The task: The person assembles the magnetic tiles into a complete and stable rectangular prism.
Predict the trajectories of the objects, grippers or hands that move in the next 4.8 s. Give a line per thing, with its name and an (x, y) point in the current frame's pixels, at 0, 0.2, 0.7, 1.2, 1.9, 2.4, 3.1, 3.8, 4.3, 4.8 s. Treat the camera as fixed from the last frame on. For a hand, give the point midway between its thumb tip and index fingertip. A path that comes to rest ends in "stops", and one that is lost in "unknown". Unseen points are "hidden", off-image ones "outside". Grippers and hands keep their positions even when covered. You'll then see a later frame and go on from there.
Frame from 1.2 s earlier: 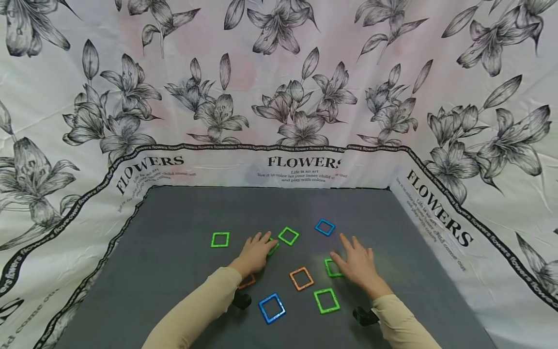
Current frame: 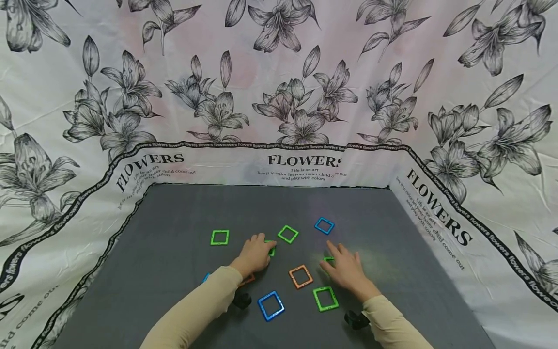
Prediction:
green square magnetic tile: (288, 234) (288, 234) (288, 234) (288, 234) (286, 233) (286, 233) (288, 241) (287, 248) (283, 249) (283, 250)
right hand: (328, 251) (326, 251) (319, 247) (298, 236) (286, 233) (287, 233) (289, 238) (289, 250) stops

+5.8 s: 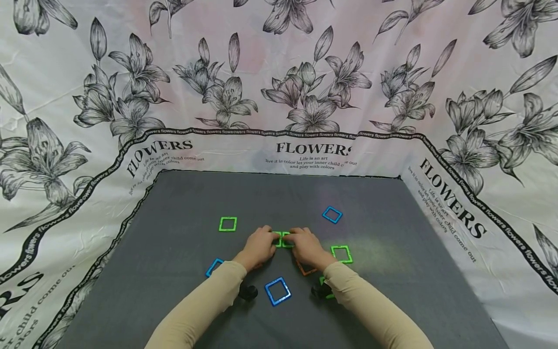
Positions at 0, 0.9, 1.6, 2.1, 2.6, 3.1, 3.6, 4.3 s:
left hand: (282, 240) (282, 240) (247, 220) (243, 222) (244, 223) (245, 225) (245, 225) (240, 219)

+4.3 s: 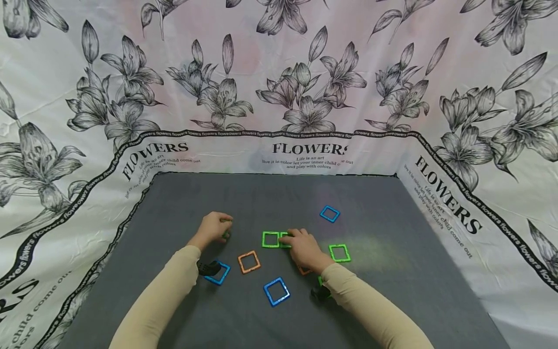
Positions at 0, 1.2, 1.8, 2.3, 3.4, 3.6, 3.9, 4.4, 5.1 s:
green square magnetic tile: (226, 232) (254, 231) (258, 232) stops
left hand: (238, 220) (261, 223) (265, 223) stops

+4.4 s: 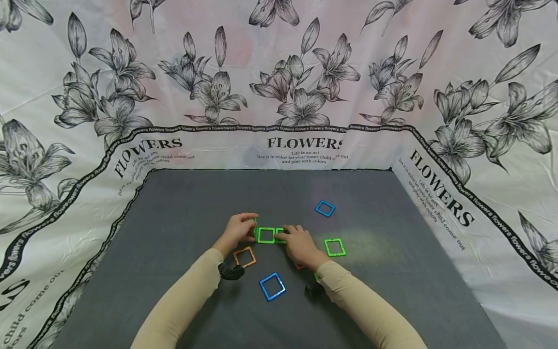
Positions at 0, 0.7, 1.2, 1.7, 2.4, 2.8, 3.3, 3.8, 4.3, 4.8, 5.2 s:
blue square magnetic tile: (325, 208) (325, 208) (325, 208) (325, 208) (325, 208) (325, 208) (322, 207) (321, 209) (318, 211) (315, 210) (310, 207)
right hand: (284, 237) (284, 237) (284, 237) (286, 237) (287, 234) (304, 212) (321, 204) (323, 207) (321, 208) (318, 209) (311, 205)

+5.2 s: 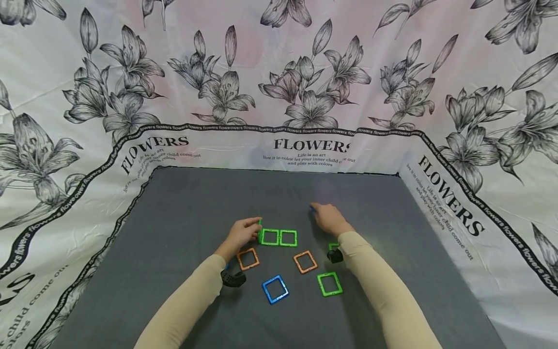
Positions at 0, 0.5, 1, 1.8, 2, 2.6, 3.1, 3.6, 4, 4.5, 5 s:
blue square magnetic tile: (316, 210) (306, 210) (285, 213) (271, 219) (270, 220) stops
right hand: (317, 207) (308, 205) (289, 207) (276, 215) stops

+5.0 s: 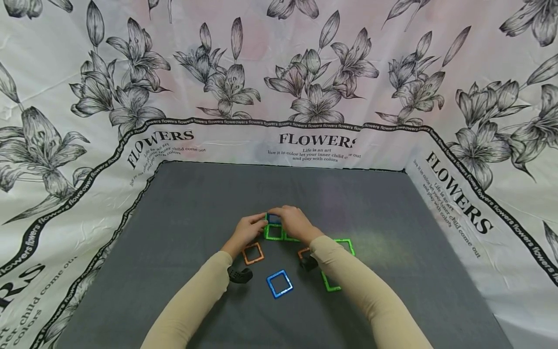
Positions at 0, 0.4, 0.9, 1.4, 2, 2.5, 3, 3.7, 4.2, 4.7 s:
green square magnetic tile: (292, 234) (292, 234) (292, 233) (292, 237) (291, 240) (282, 245) stops
green square magnetic tile: (265, 226) (265, 225) (265, 226) (266, 225) (273, 217) (278, 216) stops
blue square magnetic tile: (274, 219) (274, 219) (275, 219) (277, 219) (286, 217) (289, 221) stops
left hand: (271, 216) (270, 216) (265, 219) (264, 220) (265, 209) (268, 204) (272, 204) (271, 206) (276, 222) (267, 256)
right hand: (278, 213) (282, 213) (284, 214) (285, 217) (290, 216) (293, 224) stops

